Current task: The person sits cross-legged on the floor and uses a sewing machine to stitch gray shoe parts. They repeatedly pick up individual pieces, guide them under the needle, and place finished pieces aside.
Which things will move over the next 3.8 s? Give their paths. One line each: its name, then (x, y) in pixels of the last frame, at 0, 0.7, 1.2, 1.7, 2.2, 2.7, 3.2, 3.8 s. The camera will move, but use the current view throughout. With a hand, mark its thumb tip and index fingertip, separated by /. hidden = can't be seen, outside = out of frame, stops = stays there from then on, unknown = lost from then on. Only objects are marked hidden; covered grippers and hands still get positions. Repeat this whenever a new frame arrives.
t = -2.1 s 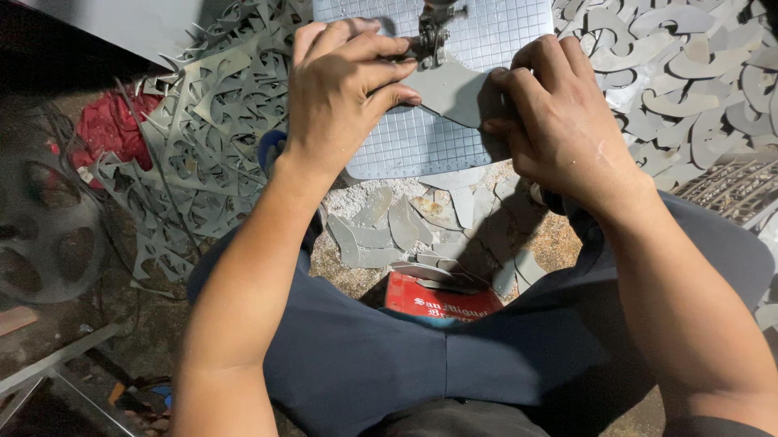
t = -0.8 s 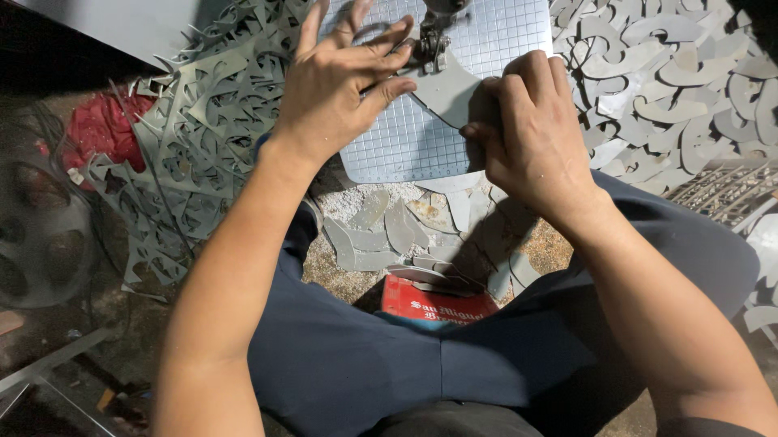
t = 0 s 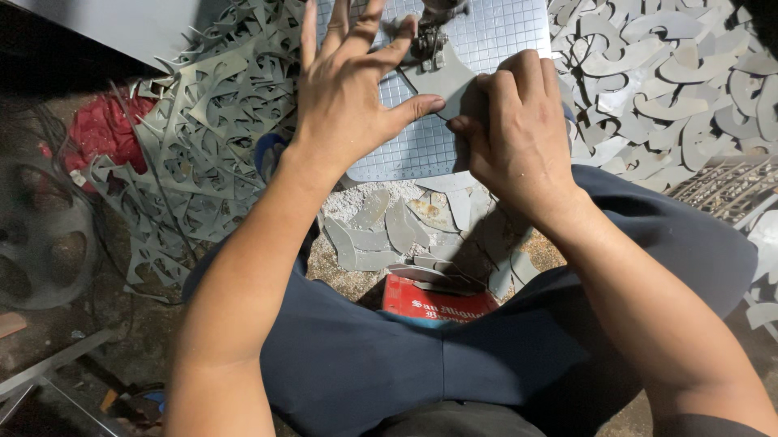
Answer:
left hand: (441, 107)/(411, 33) (432, 101)/(416, 27) (426, 89)/(410, 21) (471, 148)/(400, 60) (478, 147)/(406, 57) (462, 149)/(406, 44) (445, 150)/(403, 34) (428, 149)/(387, 19)
right hand: (460, 119)/(486, 92) (444, 120)/(480, 93) (430, 118)/(472, 94) (509, 104)/(502, 60) (489, 69)/(469, 25) (488, 67)/(473, 30) (492, 74)/(478, 32) (495, 75)/(484, 29)

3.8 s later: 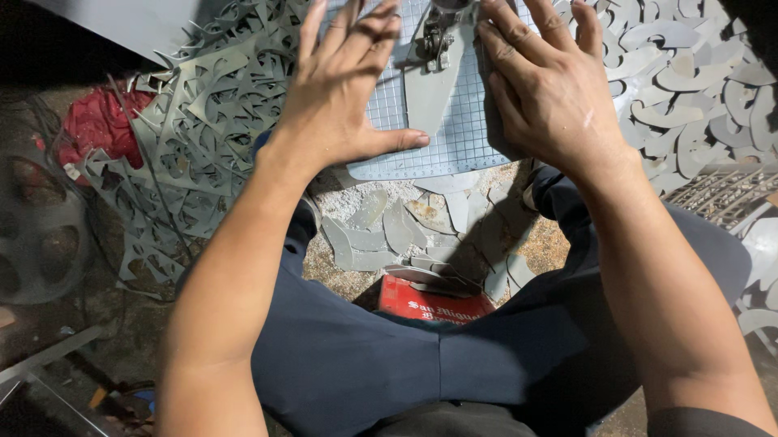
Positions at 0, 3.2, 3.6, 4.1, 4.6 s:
curved gray shoe piece: (434, 70) outside outside outside (338, 143)
left hand: (427, 149)/(389, 17) outside outside outside (308, 203)/(301, 190)
right hand: (495, 76)/(485, 29) (478, 84)/(495, 15) (482, 110)/(493, 53) (578, 49)/outside (639, 103)/(661, 54)

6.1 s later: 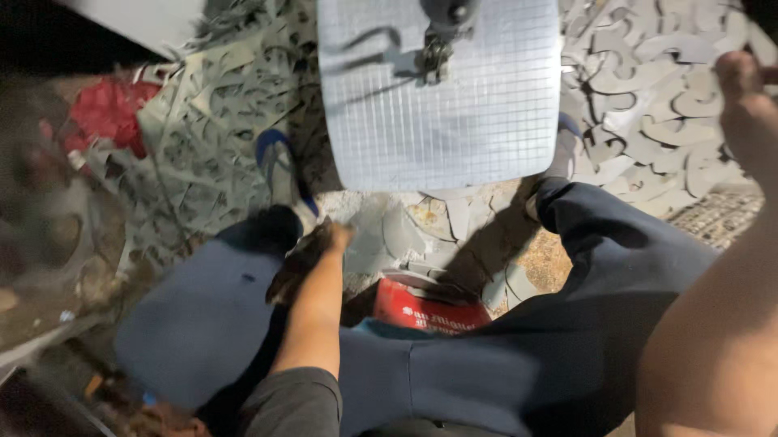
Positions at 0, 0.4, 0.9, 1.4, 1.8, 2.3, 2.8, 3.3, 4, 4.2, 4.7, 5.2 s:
curved gray shoe piece: hidden hidden (487, 219) (489, 139) (465, 132) (472, 118) (478, 122) (469, 114) (466, 107) (467, 104) stops
left hand: (368, 214)/(337, 210) (383, 221)/(358, 213) (502, 297)/(491, 292) (429, 188)/(422, 169) (412, 169)/(403, 150) (410, 152)/(401, 133) (419, 157)/(411, 137) (419, 154)/(420, 124) (421, 150)/(421, 120) (422, 148)/(422, 118) (422, 146)/(420, 117) (419, 139)/(416, 113)
right hand: (717, 69)/(759, 32) (696, 78)/(744, 37) (569, 274)/(538, 198) (544, 143)/(545, 136) (516, 157)/(536, 88) (627, 314)/(584, 304) (606, 220)/(597, 184) (522, 130)/(534, 90) (510, 126)/(535, 68) (509, 125)/(535, 66) (509, 122)/(534, 65) (510, 117)/(536, 65)

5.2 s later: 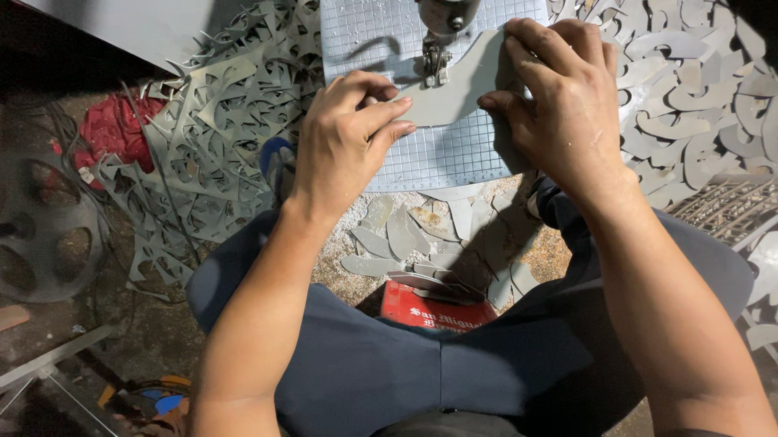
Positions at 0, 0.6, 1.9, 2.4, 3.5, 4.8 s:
curved gray shoe piece: (455, 93) (455, 89) (452, 92) (449, 93) (436, 103) (441, 98)
left hand: (408, 132)/(404, 107) (407, 124)/(399, 99) (393, 93)/(382, 63) (391, 84)/(382, 50) (446, 131)/(383, 60) (438, 134)/(406, 42)
right hand: (492, 107)/(514, 56) (486, 108)/(513, 55) (490, 119)/(517, 70) (480, 123)/(522, 93) (464, 142)/(500, 110) (443, 144)/(493, 127)

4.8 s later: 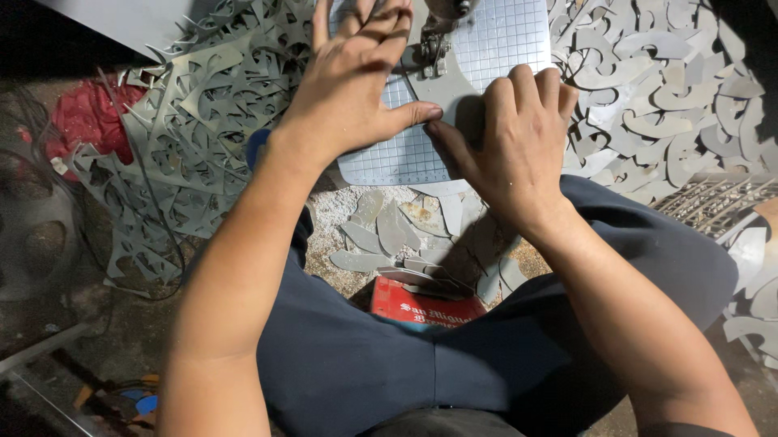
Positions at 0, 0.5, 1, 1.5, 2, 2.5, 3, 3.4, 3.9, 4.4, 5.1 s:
curved gray shoe piece: (440, 83) (438, 84) (437, 82) (433, 83) (440, 88) (438, 84) (436, 83) (434, 79) (434, 73) (434, 70) (435, 64)
left hand: (435, 121)/(404, 24) (434, 123)/(408, 32) (426, 111)/(409, 16) (432, 111)/(392, 8) (454, 141)/(402, 74) (448, 133)/(402, 68) (439, 134)/(404, 56) (438, 135)/(409, 46) (431, 134)/(408, 45) (422, 128)/(400, 38) (416, 115)/(394, 66)
right hand: (441, 130)/(493, 113) (446, 144)/(480, 102) (431, 142)/(478, 116) (461, 122)/(489, 95) (486, 87)/(463, 30) (486, 86)/(462, 33) (491, 84)/(472, 36) (490, 82)/(481, 35) (496, 85)/(486, 35) (498, 89)/(488, 38) (502, 86)/(492, 31)

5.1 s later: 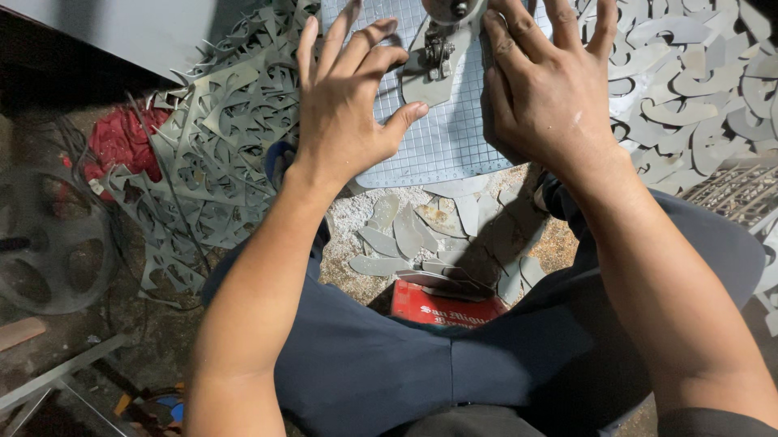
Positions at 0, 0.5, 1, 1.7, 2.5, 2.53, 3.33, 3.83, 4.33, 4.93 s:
curved gray shoe piece: (440, 58) (442, 51) (446, 43) (451, 37) (456, 24) (456, 23) (378, 5) (375, 92) (558, 143) hidden
left hand: (424, 111)/(400, 64) (420, 102)/(412, 61) (410, 94)/(406, 57) (409, 82)/(405, 47) (406, 58)/(402, 24) (405, 57)/(402, 21) (386, 48)/(360, 22) (390, 165)/(381, 150) (377, 254)/(383, 215) (420, 200)/(384, 179)
right hand: (508, 75)/(495, 21) (512, 75)/(500, 23) (507, 73)/(502, 21) (507, 68)/(504, 17) (502, 49)/outside (501, 46)/outside (521, 45)/(520, 11) (520, 194)/(513, 140) (654, 222)/(623, 161) (642, 172)/(645, 91)

